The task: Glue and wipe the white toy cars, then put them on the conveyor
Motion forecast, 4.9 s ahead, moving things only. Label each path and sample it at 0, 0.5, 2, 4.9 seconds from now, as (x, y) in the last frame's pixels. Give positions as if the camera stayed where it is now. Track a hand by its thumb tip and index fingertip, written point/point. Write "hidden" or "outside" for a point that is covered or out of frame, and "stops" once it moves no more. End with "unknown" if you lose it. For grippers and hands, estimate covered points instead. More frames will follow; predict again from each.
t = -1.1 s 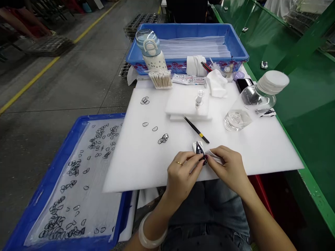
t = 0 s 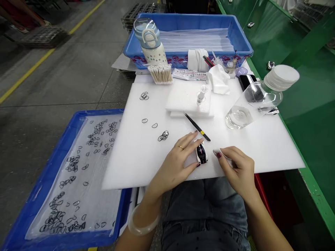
white wiping cloth: (218, 153) (209, 160) (259, 138) (245, 149)
left hand: (200, 161)/(205, 142) (199, 156)/(204, 147) (198, 155)/(205, 147) (202, 163)/(203, 151)
right hand: (219, 155)/(215, 154) (212, 163)/(208, 159) (249, 135)/(249, 136) unknown

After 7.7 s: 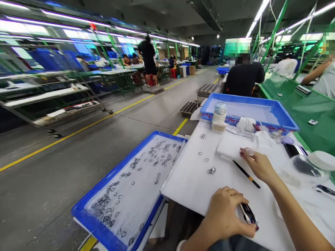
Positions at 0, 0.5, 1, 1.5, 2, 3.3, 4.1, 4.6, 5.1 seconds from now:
white toy car with black roof: (248, 214) (248, 209) (247, 207) (248, 207) (248, 206) (247, 210) (247, 215) (247, 209) (246, 209)
clear glue syringe: (249, 151) (289, 192) (306, 216) (298, 207) (286, 204) (248, 147) stops
black tweezers with yellow band: (246, 174) (246, 174) (246, 174) (246, 174) (246, 174) (246, 174) (260, 188) (304, 233) (287, 223)
left hand: (260, 235)/(251, 204) (248, 215)/(250, 201) (246, 213)/(250, 199) (247, 213)/(249, 202) (248, 213)/(249, 206) (247, 221)/(251, 204) (255, 234)/(251, 202) (242, 217)/(245, 201) (242, 217)/(245, 201)
right hand: (240, 150)/(241, 156) (277, 190)/(263, 181) outside/(296, 226) outside/(298, 222) (326, 203)/(283, 216) (253, 137)/(245, 147) (266, 193)/(266, 192) (277, 218)/(279, 217) (272, 216)/(273, 219)

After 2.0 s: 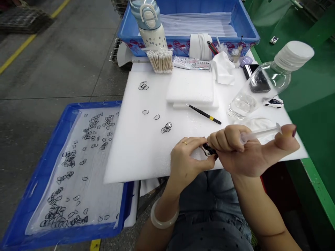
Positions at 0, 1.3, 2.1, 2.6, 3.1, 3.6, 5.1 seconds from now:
white wiping cloth: (262, 127) (262, 127) (262, 127) (262, 127) (262, 127) (262, 127) outside
clear glue syringe: (247, 137) (200, 73) (202, 76) stops
black tweezers with yellow band: (205, 114) (205, 114) (221, 126) (260, 154) (245, 150) (203, 109) (199, 117)
left hand: (210, 154)/(210, 148) (210, 160)/(213, 144) (217, 166)/(213, 143) (205, 159)/(207, 144) (205, 160)/(207, 144) (202, 162)/(208, 148) (192, 142)/(190, 137)
right hand: (307, 119)/(243, 151) (200, 37)/(195, 74) (226, 129)/(227, 126) (236, 150)/(238, 149) (232, 150)/(232, 152) (225, 111)/(219, 108) outside

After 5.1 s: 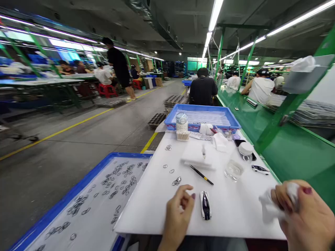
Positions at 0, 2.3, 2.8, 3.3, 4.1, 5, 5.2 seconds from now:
white wiping cloth: (277, 202) hidden hidden (251, 230) (211, 205) (214, 206) (214, 206)
left hand: (195, 195)/(194, 192) (180, 205)/(182, 207) (178, 202)/(178, 210) (203, 202)/(206, 202) (202, 205)/(203, 205) (203, 208)/(204, 198) (202, 208)/(205, 200)

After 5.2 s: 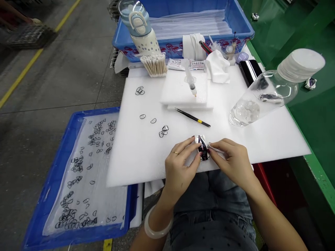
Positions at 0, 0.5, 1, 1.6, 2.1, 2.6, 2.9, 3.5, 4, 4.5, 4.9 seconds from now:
white toy car with black roof: (202, 147) (202, 150) (206, 151) (199, 151) outside hidden hidden hidden hidden hidden hidden
white toy car with black roof: (310, 84) (310, 84) (310, 84) (310, 84) (310, 84) outside (234, 158) (184, 163) (200, 150) (205, 146) (205, 146)
white wiping cloth: (212, 148) (218, 145) (211, 155) (240, 132) stops
clear glue syringe: (191, 82) (191, 82) (191, 82) (191, 82) (191, 82) (191, 82) (191, 82) (197, 82) (226, 102) (228, 124) (236, 133)
left hand: (198, 151)/(201, 144) (199, 155)/(205, 137) (203, 154)/(204, 142) (197, 154)/(202, 134) unknown
right hand: (210, 149)/(208, 147) (218, 147)/(215, 147) (213, 158)/(208, 154) (205, 158)/(195, 140) outside outside (239, 159)/(229, 148) (191, 90)/(194, 94) (213, 108)/(203, 110) (292, 105)/(225, 138) (286, 111)/(236, 145)

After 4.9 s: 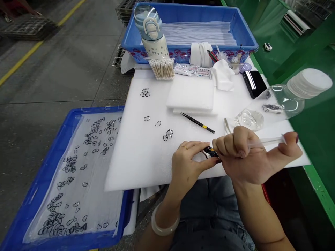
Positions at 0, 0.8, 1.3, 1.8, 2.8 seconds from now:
clear glue syringe: (251, 144) (253, 148) (252, 149) (259, 68) (215, 80)
black tweezers with yellow band: (198, 123) (198, 123) (198, 123) (198, 123) (218, 119)
left hand: (219, 158)/(212, 147) (218, 157)/(212, 147) (218, 157)/(212, 147) (220, 164)/(212, 147) (220, 165)/(211, 147)
right hand: (302, 127)/(248, 155) (308, 130)/(248, 159) (303, 130)/(247, 160) (230, 51)/(216, 86) (215, 125)/(214, 128)

